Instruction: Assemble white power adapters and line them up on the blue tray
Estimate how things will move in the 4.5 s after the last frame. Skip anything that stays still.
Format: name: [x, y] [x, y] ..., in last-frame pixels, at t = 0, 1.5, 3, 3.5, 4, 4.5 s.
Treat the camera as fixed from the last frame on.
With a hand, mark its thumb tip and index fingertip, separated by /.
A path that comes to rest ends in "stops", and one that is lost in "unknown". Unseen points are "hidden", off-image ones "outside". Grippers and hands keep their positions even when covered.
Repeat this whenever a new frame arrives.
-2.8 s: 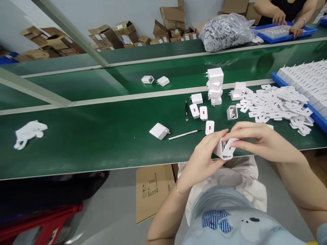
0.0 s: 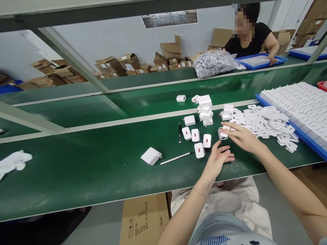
white power adapter: [223, 133] [239, 150] hidden hidden [201, 172] [219, 161]
open white adapter shell: [181, 99] [181, 99] [181, 99] [219, 85] [227, 100] [231, 103]
open white adapter shell: [196, 99] [196, 99] [234, 95] hidden hidden hidden
left hand: [228, 148]/[221, 139] [247, 161]/[237, 148] unknown
right hand: [229, 135]/[219, 132] [245, 155]/[233, 138] [235, 92]/[229, 90] [225, 95]/[223, 93] [230, 104]/[227, 99] [221, 168]/[211, 152]

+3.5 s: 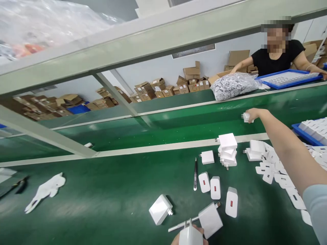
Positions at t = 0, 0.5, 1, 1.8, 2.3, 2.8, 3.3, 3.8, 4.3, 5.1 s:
white power adapter: [211, 219] [211, 219] [211, 219] [221, 215] [234, 193] [223, 186] [230, 190] [234, 188] [267, 228] outside
white power adapter: hidden outside outside [245, 201] [255, 192] [243, 185] [251, 195] [254, 200] [297, 243] outside
white power adapter: [231, 202] [231, 202] [231, 202] [233, 200] [244, 192] [233, 185] [240, 190] [243, 192] [281, 233] outside
white power adapter: [215, 188] [215, 188] [215, 188] [215, 188] [214, 187] [214, 187] [220, 188] [225, 184] [253, 220] [315, 220]
white power adapter: [204, 182] [204, 182] [204, 182] [204, 182] [205, 177] [208, 180] [211, 183] [218, 176] [238, 206] [280, 198]
open white adapter shell: [247, 117] [261, 144] [264, 143] stops
right hand: [250, 122]/[247, 118] [262, 141]/[256, 132] outside/[245, 238] [234, 213]/[231, 187] [243, 203]/[242, 182] [232, 197]/[231, 178] [259, 184]/[250, 170] [247, 197]/[242, 171] outside/[273, 212] outside

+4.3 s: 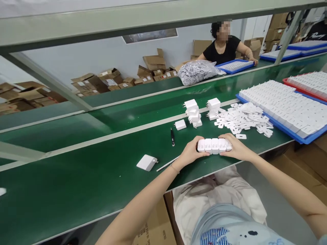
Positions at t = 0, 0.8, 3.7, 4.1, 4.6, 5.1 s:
white power adapter: [215, 146] [236, 128] hidden hidden hidden hidden
white power adapter: [228, 145] [250, 131] hidden hidden hidden hidden
white power adapter: [222, 145] [242, 129] hidden hidden hidden hidden
white power adapter: [208, 145] [229, 126] hidden hidden hidden hidden
white power adapter: [201, 145] [219, 127] hidden hidden hidden hidden
bunch of five open white adapters: [193, 113] [193, 113] [194, 113] [194, 117] [202, 144] [208, 145]
left hand: [209, 155]/[205, 142] [228, 133]/[230, 123] [198, 116]/[186, 98] [196, 118]/[190, 111] [202, 153]/[193, 144] [205, 158]/[193, 141]
right hand: [221, 153]/[219, 139] [240, 136]/[242, 122] [199, 126]/[196, 114] [196, 131]/[196, 122] [215, 145]/[211, 138] [215, 150]/[209, 139]

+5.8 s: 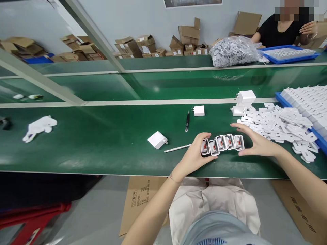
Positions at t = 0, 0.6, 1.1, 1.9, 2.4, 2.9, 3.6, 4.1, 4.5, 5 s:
white slotted cover plate: [268, 148] [267, 146] [263, 142] [206, 146] [205, 145] [206, 144] stops
white slotted cover plate: hidden hidden hidden hidden hidden hidden hidden hidden [246, 119] [217, 144]
left hand: [216, 155]/[212, 136] [203, 146]/[200, 137] [191, 136]/[207, 131] [207, 146]/[208, 135] [209, 146]/[208, 136] [210, 144]/[207, 136] [212, 144]/[208, 136] [211, 145]/[209, 136] [209, 145]/[208, 135] [213, 147]/[204, 134]
right hand: [235, 153]/[228, 126] [268, 144]/[267, 143] [275, 143]/[264, 141] [207, 142]/[202, 143] [207, 140]/[205, 141] [204, 144]/[210, 138] [212, 144]/[211, 136] [223, 121]/[223, 121] [247, 121]/[244, 122] [218, 142]/[212, 141]

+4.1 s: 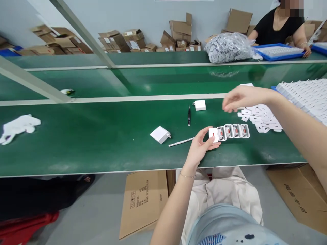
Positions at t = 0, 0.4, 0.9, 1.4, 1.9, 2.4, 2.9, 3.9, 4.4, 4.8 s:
white slotted cover plate: hidden [246, 112] [224, 133] [222, 133] [221, 134] [221, 133] [220, 131] [221, 131] [221, 131] hidden
left hand: [217, 135]/[213, 127] [215, 135]/[213, 126] [219, 137]/[208, 127] [224, 137]/[213, 127] [223, 135]/[212, 126] [225, 135]/[213, 125] [224, 134]/[209, 123] [228, 136]/[221, 123] [226, 139]/[223, 127] [234, 127]/[221, 120]
right hand: [226, 112]/[226, 113] [247, 113]/[244, 115] [224, 131]/[217, 131] [221, 129]/[216, 130] [222, 127]/[224, 128] [222, 128]/[224, 126] [240, 123]/[230, 121] [242, 119]/[238, 117] [247, 115]/[243, 118] [251, 119]/[242, 118]

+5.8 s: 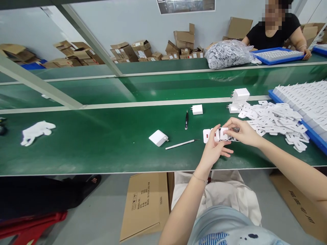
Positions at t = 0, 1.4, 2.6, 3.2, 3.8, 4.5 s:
white slotted cover plate: hidden [216, 135] [215, 134] [215, 134] [215, 133] [206, 130]
left hand: [226, 139]/[219, 126] [226, 137]/[214, 126] [226, 137]/[215, 125] [227, 137]/[216, 126] [227, 137]/[216, 125] [218, 137]/[214, 127]
right hand: [224, 131]/[224, 131] [222, 130]/[221, 130] [223, 131]/[219, 131] [222, 134]/[220, 128] [217, 135]/[222, 131] [243, 116]/[239, 119]

